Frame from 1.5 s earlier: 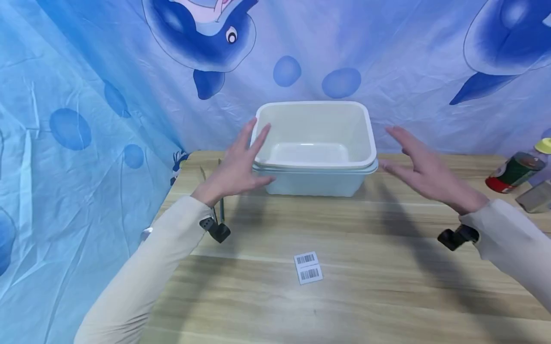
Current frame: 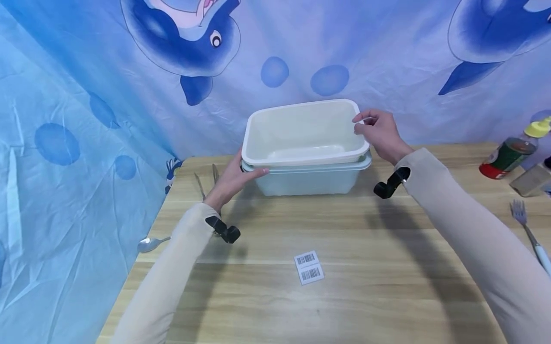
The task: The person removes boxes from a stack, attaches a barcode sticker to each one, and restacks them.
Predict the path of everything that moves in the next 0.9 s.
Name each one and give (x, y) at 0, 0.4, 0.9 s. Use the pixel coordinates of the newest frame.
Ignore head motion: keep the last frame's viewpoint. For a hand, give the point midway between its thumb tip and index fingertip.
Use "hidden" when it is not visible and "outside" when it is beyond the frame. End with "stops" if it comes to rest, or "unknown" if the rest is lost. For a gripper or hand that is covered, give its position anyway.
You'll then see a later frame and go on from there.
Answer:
white plastic tub: (305, 134) (305, 133) (305, 120)
right hand: (352, 126) (353, 125) (361, 105)

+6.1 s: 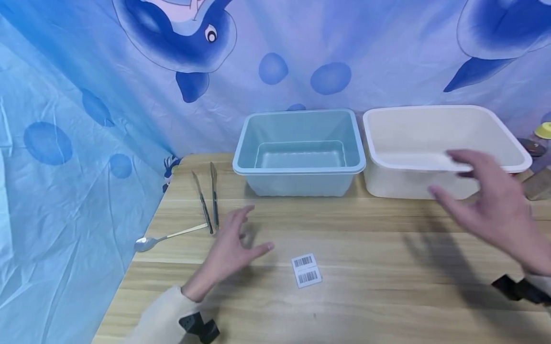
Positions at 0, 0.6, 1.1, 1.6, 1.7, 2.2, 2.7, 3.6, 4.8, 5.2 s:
white barcode sticker: (303, 261) (303, 261) (306, 262) (316, 240) (321, 232) (328, 217) (326, 219) (329, 229) (339, 222) (337, 222)
white barcode sticker: (307, 277) (307, 277) (311, 278) (317, 258) (320, 250) (326, 235) (333, 241) (330, 245) (308, 260) (307, 256)
pale blue sticker backing paper: (306, 269) (306, 269) (308, 271) (317, 248) (320, 241) (327, 226) (330, 232) (328, 236) (307, 250) (306, 245)
left hand: (257, 224) (291, 266) (296, 263) (298, 241) (303, 238) (313, 232) (325, 233) (322, 238) (297, 260) (290, 254)
right hand: (440, 168) (330, 253) (311, 264) (320, 251) (325, 243) (335, 231) (324, 231) (328, 229) (343, 215) (342, 216)

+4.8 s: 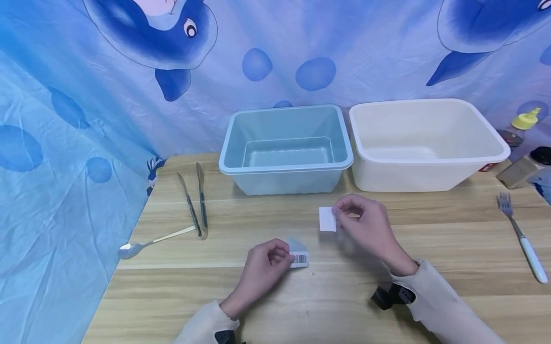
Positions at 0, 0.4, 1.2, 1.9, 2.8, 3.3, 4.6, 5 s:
white barcode sticker: (328, 219) (326, 219) (318, 215) (311, 210) (292, 204) (284, 194) (284, 184) (284, 182)
left hand: (287, 259) (280, 253) (313, 216) (304, 217) (280, 212) (272, 206) (272, 198) (273, 200)
right hand: (332, 212) (331, 213) (318, 216) (308, 222) (300, 207) (290, 199) (291, 189) (291, 190)

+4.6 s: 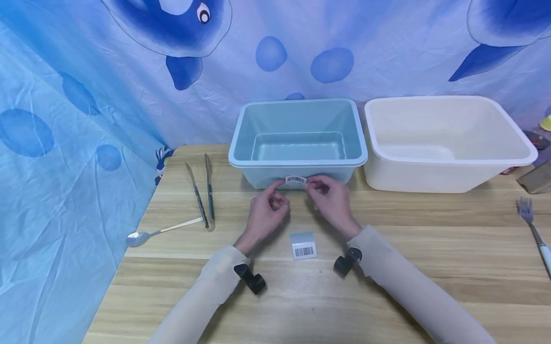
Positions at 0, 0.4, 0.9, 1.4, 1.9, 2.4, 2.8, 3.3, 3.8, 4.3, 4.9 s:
white barcode sticker: (304, 251) (304, 251) (304, 251) (304, 251) (304, 251) (305, 250) (309, 248) (317, 243) (320, 239) (322, 239) (320, 251)
pale blue sticker backing paper: (302, 242) (302, 242) (302, 242) (302, 242) (302, 242) (306, 241) (311, 239) (324, 233) (321, 239) (321, 239) (323, 243)
left hand: (282, 194) (282, 195) (291, 192) (289, 194) (280, 232) (289, 251) (295, 247) (308, 242) (321, 240) (322, 240) (316, 239)
right hand: (301, 185) (301, 186) (294, 188) (299, 192) (315, 230) (311, 248) (312, 247) (322, 243) (318, 240) (319, 241) (318, 249)

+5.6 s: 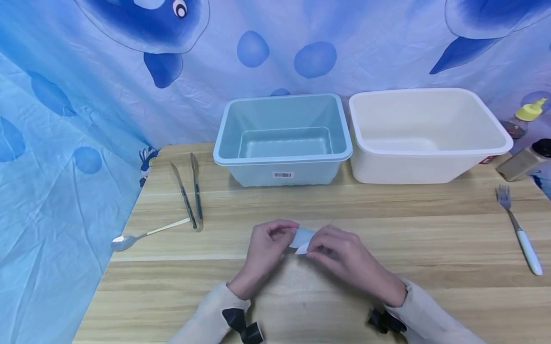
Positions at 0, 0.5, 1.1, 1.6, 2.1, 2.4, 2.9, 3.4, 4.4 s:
white barcode sticker: (303, 249) (316, 253) (315, 241) (316, 236) (325, 215) (341, 209) (394, 200) (420, 178) (417, 171)
left hand: (292, 232) (288, 232) (303, 241) (307, 238) (311, 218) (326, 218) (380, 209) (404, 191) (405, 185)
right hand: (304, 256) (312, 256) (317, 246) (322, 234) (335, 217) (352, 214) (406, 206) (427, 183) (424, 174)

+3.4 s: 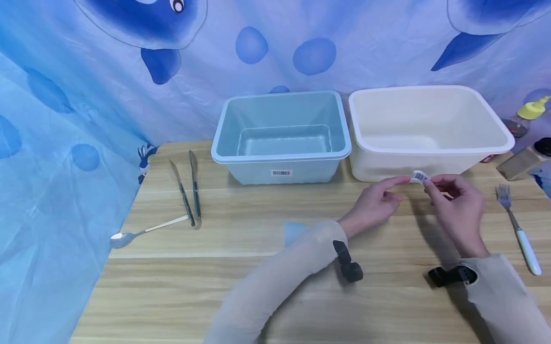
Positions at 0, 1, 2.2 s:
right hand: (427, 182) (423, 173) (414, 173)

